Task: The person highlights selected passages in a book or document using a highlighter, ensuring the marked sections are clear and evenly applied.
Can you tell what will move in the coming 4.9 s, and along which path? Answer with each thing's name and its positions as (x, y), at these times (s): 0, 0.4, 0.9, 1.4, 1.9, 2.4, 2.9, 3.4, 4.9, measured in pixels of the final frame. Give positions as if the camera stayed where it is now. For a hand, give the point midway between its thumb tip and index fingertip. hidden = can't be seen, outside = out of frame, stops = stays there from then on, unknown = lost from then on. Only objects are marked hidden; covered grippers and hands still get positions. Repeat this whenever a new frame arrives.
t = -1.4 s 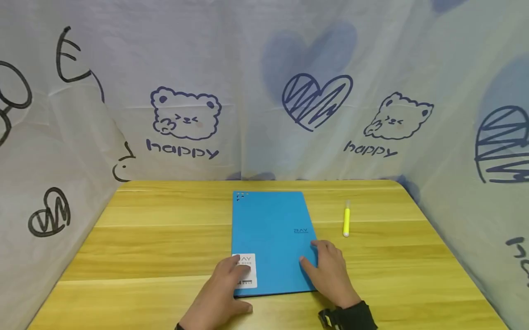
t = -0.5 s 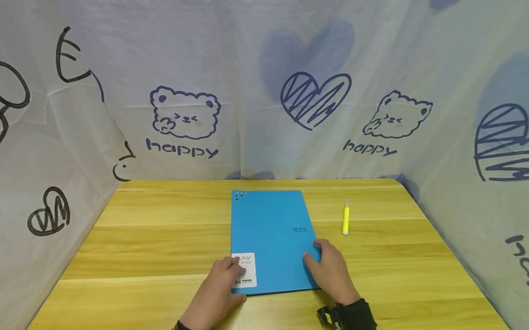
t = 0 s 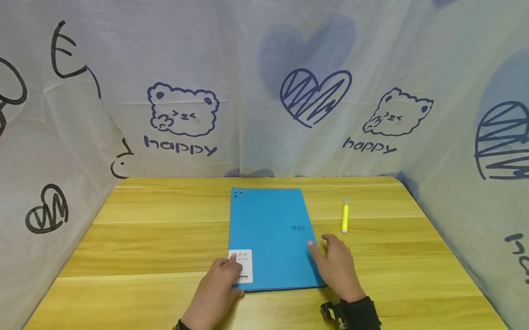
blue folder with black lining: (271, 237) (271, 226) (231, 236) (224, 239) (218, 243) stops
printed document pages: hidden (273, 241) (273, 241) (273, 241) (273, 241) (273, 240) (245, 241) stops
left hand: (241, 273) (232, 252) (216, 257) (220, 280) (296, 261) (292, 256) (200, 237) (259, 248) (184, 253)
right hand: (312, 234) (328, 226) (325, 227) (327, 226) (325, 227) (326, 227) (328, 226) (327, 228) (326, 231)

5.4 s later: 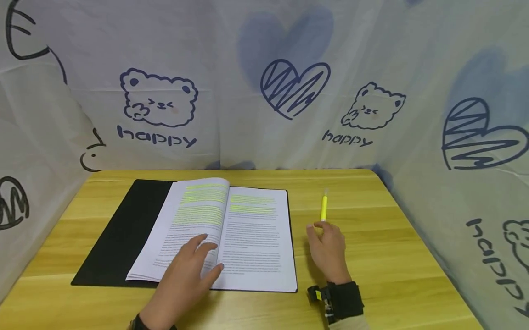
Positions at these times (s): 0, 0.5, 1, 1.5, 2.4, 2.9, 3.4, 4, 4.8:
yellow highlighter: (324, 208) (324, 208) (324, 208) (324, 208) (314, 222) (313, 227) (299, 221) (267, 255) (264, 264)
clear highlighter cap: (325, 192) (325, 192) (325, 192) (325, 192) (315, 204) (309, 209) (280, 215) (245, 262) (243, 273)
left hand: (220, 253) (249, 263) (248, 272) (246, 275) (248, 282) (249, 283) (249, 278) (239, 256) (246, 270)
right hand: (306, 221) (309, 222) (310, 222) (304, 225) (309, 229) (311, 233) (308, 222) (280, 242) (277, 251)

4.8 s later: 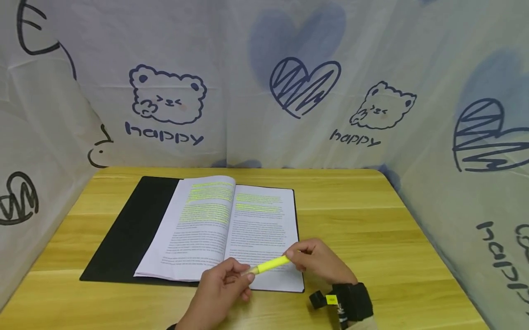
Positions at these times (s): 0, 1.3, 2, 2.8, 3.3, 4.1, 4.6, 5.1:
yellow highlighter: (273, 264) hidden (313, 226) (304, 227) (304, 227) (303, 227) (310, 235) (290, 224)
clear highlighter cap: (251, 272) hidden hidden (260, 328) stops

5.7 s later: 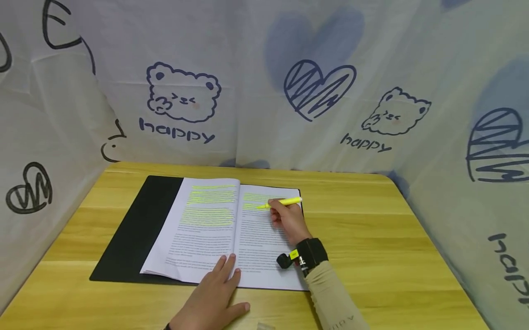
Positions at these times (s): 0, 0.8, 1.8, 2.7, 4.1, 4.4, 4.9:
yellow highlighter: (280, 203) (278, 195) (262, 202) (262, 203) (266, 201) stops
right hand: (267, 201) (265, 193) (253, 203) (253, 203) (258, 202) stops

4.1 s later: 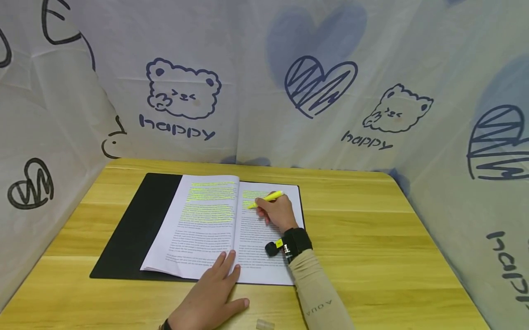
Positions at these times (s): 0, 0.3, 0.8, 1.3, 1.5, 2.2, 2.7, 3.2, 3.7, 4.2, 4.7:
yellow highlighter: (266, 199) (268, 199) (270, 199) (271, 199) (272, 199) (273, 199) (274, 198) (276, 198) (277, 198) stops
right hand: (258, 200) (259, 200) (260, 200) (261, 200) (262, 200) (263, 201) (264, 200) (265, 200) (267, 200) stops

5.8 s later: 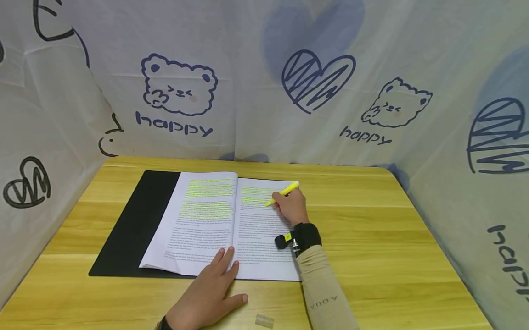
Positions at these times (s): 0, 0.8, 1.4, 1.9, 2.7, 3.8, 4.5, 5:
yellow highlighter: (283, 192) (286, 193) (288, 192) (290, 193) (293, 192) (296, 193) stops
right hand: (274, 196) (276, 195) (278, 195) (280, 195) (283, 194) (287, 194) stops

